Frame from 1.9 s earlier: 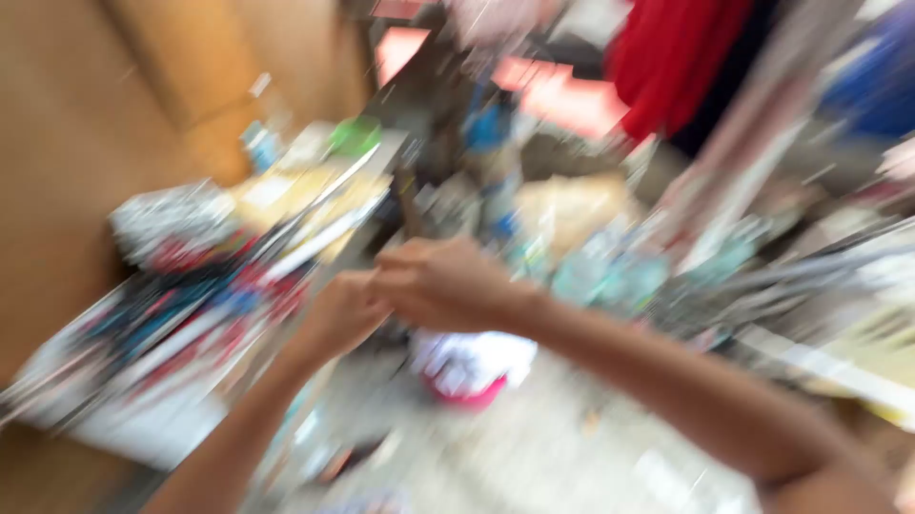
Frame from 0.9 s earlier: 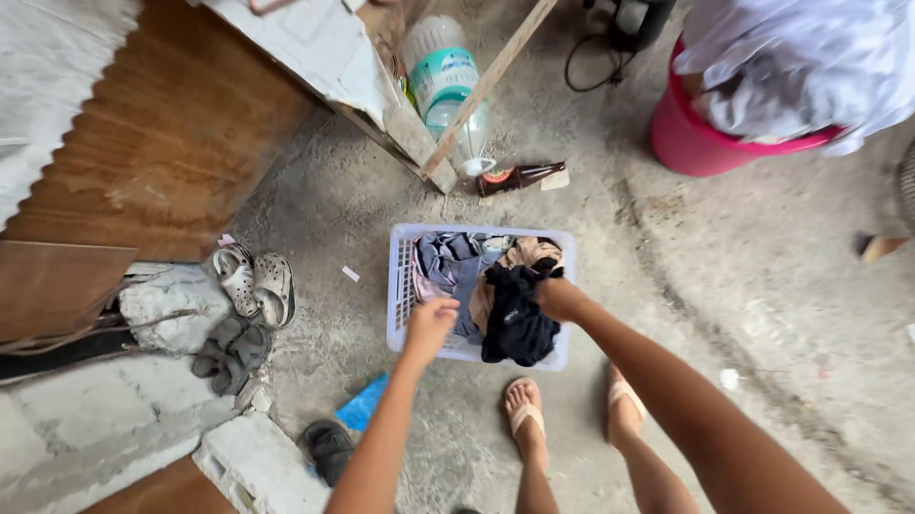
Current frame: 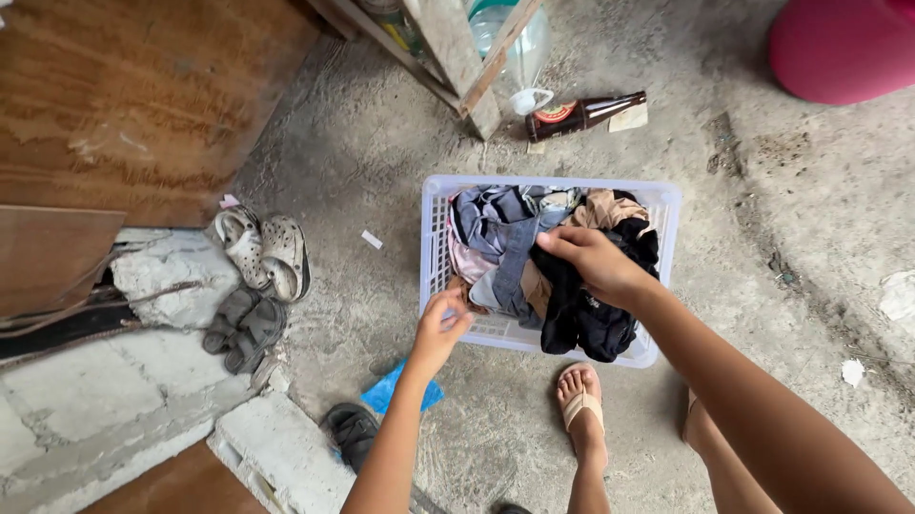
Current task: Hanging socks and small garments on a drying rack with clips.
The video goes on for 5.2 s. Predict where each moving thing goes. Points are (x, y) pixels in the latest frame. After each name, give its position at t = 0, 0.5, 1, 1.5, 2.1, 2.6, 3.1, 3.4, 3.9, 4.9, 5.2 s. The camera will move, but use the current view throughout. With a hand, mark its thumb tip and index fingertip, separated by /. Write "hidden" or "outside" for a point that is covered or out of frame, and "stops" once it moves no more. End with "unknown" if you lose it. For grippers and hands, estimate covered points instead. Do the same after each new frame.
black sock: (559, 293) (472, 280) (468, 269) (474, 278) (482, 288) (478, 274) (441, 247) (469, 280) (518, 419) outside outside
black sock: hidden hidden hidden hidden hidden hidden (553, 295) (548, 282) (556, 343) outside hidden
left hand: (474, 319)/(463, 310) (428, 265)/(423, 265) (419, 249)/(462, 245) (465, 264)/(458, 247) (472, 267)/(475, 250) (465, 240)/(455, 223) (458, 246)/(441, 242) (445, 269)/(433, 251) (552, 378)/(538, 330) outside/(912, 497) unknown
right hand: (538, 242)/(538, 248) (508, 268)/(515, 254) (509, 254)/(501, 261) (489, 253)/(487, 245) (499, 262)/(506, 254) (490, 239)/(495, 221) (549, 303)/(579, 307) (551, 320)/(564, 298) (576, 339)/(564, 321) unknown

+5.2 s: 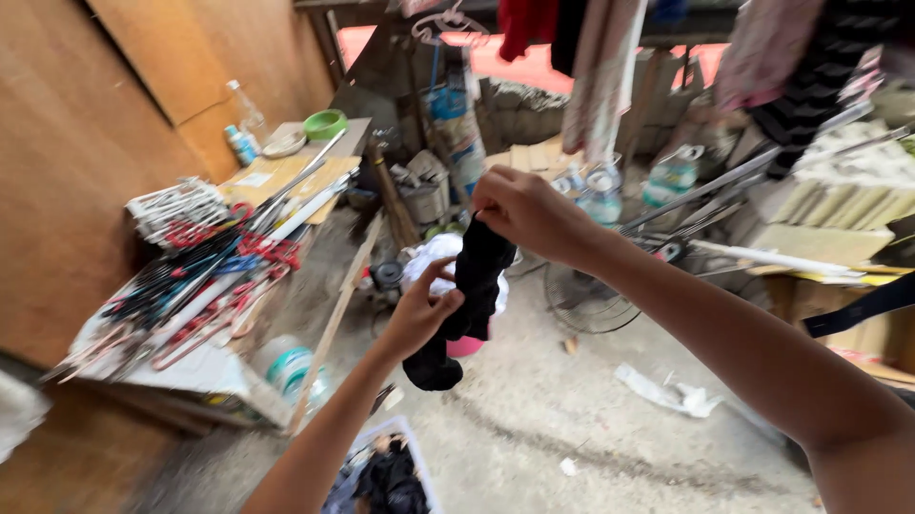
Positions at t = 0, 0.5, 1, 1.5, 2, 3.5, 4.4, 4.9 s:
black sock: (430, 366) (498, 223) (502, 162) (530, 104) (642, 58) outside outside outside
black sock: (480, 274) (542, 203) (585, 148) (639, 89) (756, 87) outside outside outside
red shorts with white trim: hidden outside outside outside outside (901, 23) outside outside
left hand: (453, 285)/(452, 266) (538, 101)/(537, 105) (552, 66)/(553, 62) (611, 21)/(616, 11) outside outside outside outside
right hand: (479, 218)/(485, 204) (538, 200)/(552, 151) (626, 178)/(623, 166) (681, 115)/(695, 125) (785, 45)/(848, 52) outside outside unknown

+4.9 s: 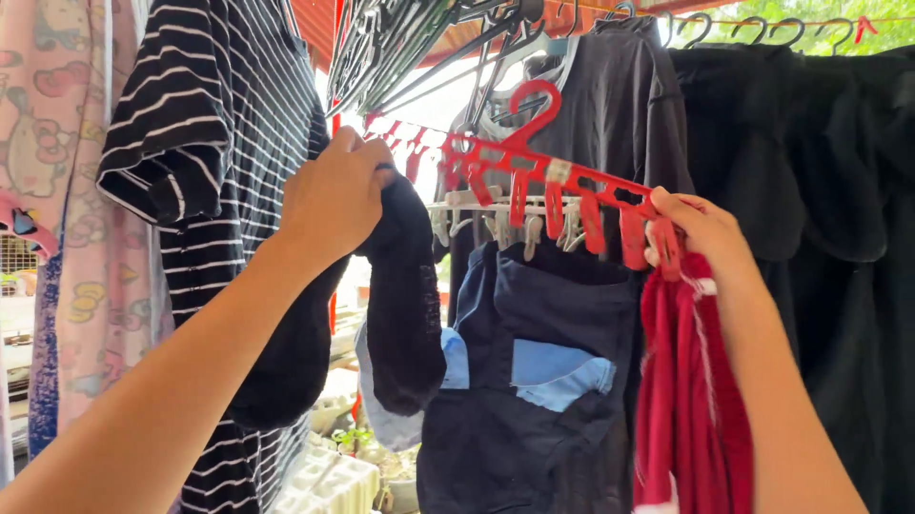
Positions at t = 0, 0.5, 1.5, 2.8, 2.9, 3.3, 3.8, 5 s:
black sock: (286, 357) (306, 335) (383, 398) (452, 398) (461, 396) (469, 397) (504, 396) (448, 411)
black sock: (403, 300) (424, 278) (486, 362) (529, 390) (534, 387) (537, 373) (576, 366) (576, 303)
red clip hanger: (518, 164) (460, 79) (447, 187) (474, 202) (485, 197) (483, 193) (467, 188) (479, 217)
red shorts with white trim: (689, 393) (627, 341) (579, 435) (582, 441) (583, 439) (598, 427) (639, 422) (595, 479)
left hand: (387, 173)/(382, 165) (399, 150)/(392, 147) (472, 285)/(463, 279) (522, 281)/(512, 289) (519, 283)/(515, 290) (527, 290)/(524, 294) (530, 273)/(528, 272) (409, 311)/(432, 315)
right hand: (660, 193)/(649, 211) (615, 94)/(604, 126) (474, 283)/(487, 272) (512, 278)/(535, 231) (514, 275)/(535, 246) (528, 246)/(533, 243) (543, 236)/(548, 234) (455, 287)/(456, 295)

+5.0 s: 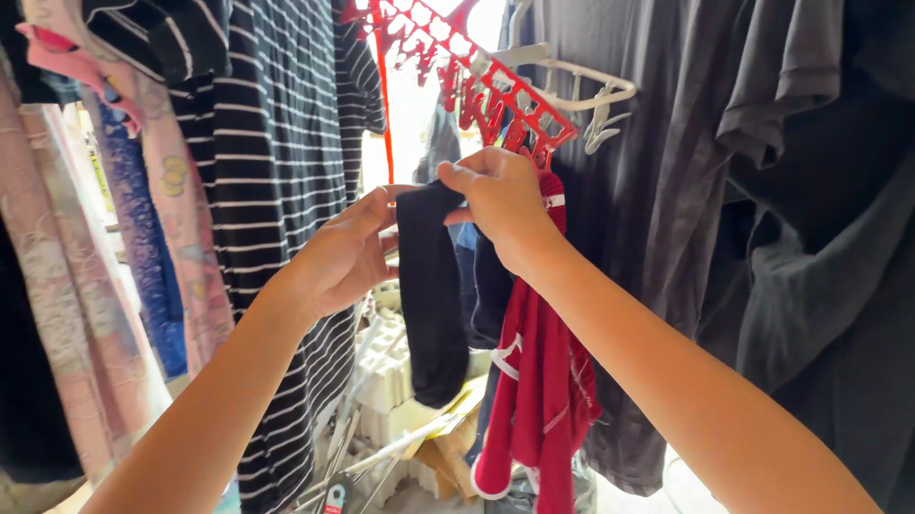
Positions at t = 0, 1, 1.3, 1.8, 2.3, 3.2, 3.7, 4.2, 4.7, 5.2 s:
black sock: (432, 293) (367, 299) (396, 298) (459, 287) (471, 304) (452, 284) (460, 190) (490, 215) (501, 226) (497, 220)
red clip hanger: (465, 64) (465, 64) (465, 64) (465, 64) (465, 64) (465, 64) (521, 57) (524, 41) (518, 13) (513, 19)
red shorts with white trim: (540, 357) (540, 357) (540, 357) (540, 357) (540, 357) (540, 357) (519, 372) (537, 329) (552, 321) (557, 321)
left hand: (385, 191)/(421, 197) (350, 217)/(353, 212) (387, 252)/(383, 228) (419, 303)/(411, 268) (402, 279)/(392, 271) (487, 182)/(482, 173) (516, 93)/(525, 59) (505, 119)/(512, 104) (536, 142)/(517, 142) (540, 121)/(535, 130)
right hand: (443, 165)/(448, 175) (396, 224)/(401, 214) (414, 215)/(424, 203) (450, 219)/(444, 195) (489, 198)/(476, 170) (538, 185)/(553, 138) (561, 92)/(587, 49) (522, 109)/(576, 74) (535, 89)/(561, 75) (539, 101)/(564, 70)

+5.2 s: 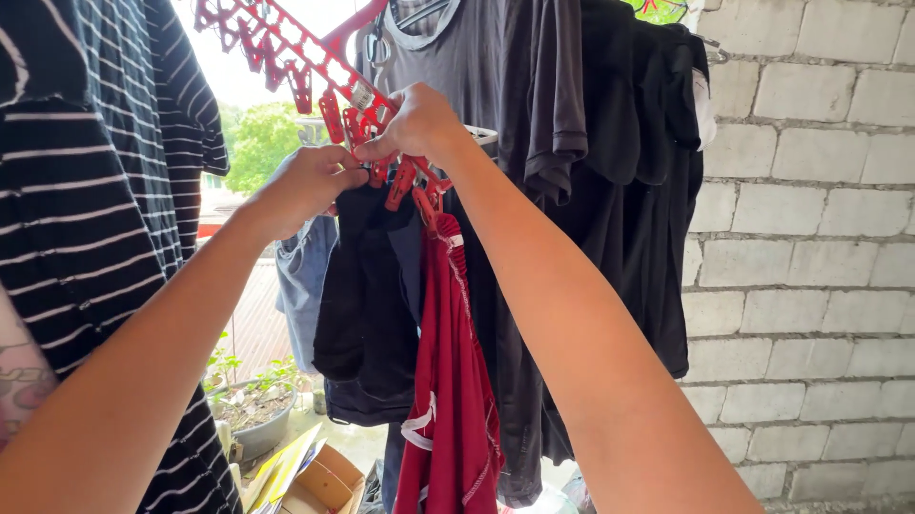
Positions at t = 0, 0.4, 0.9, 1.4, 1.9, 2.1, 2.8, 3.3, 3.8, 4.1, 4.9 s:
black sock: (350, 286) (381, 287) (367, 301) (375, 318) (385, 309) (458, 307) (452, 354) hidden hidden hidden hidden
black sock: (396, 293) (396, 293) (396, 293) (396, 293) (396, 293) (445, 279) (485, 350) hidden hidden hidden hidden
red clip hanger: (332, 79) (336, 86) (340, 93) (363, 123) (462, 158) (462, 158) (462, 158) hidden hidden hidden hidden
red shorts with white trim: (450, 378) (464, 388) (455, 397) (478, 422) (528, 433) stops
left hand: (367, 179)/(362, 187) (383, 210)/(364, 182) (387, 193)/(364, 190) (376, 209)/(379, 215) (349, 343)/(345, 326) (361, 334)/(352, 314) outside unknown
right hand: (365, 160)/(383, 132) (359, 165)/(387, 138) (353, 166)/(408, 111) (369, 189)/(356, 182) (443, 241)/(428, 237) (391, 352)/(409, 322) outside unknown

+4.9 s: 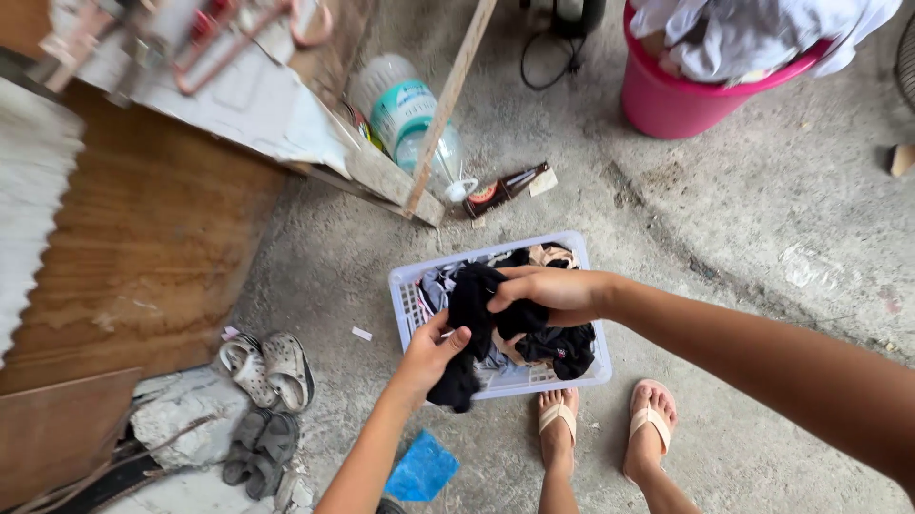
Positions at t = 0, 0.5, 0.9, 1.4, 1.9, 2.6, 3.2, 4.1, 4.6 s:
pair of black socks: (479, 317) (530, 364) (592, 345) outside outside hidden hidden hidden hidden
left hand: (467, 329)/(472, 315) (376, 371)/(367, 362) (504, 308)/(484, 280) outside unknown
right hand: (493, 304)/(475, 301) (637, 383)/(640, 336) (749, 320)/(719, 261) outside outside unknown

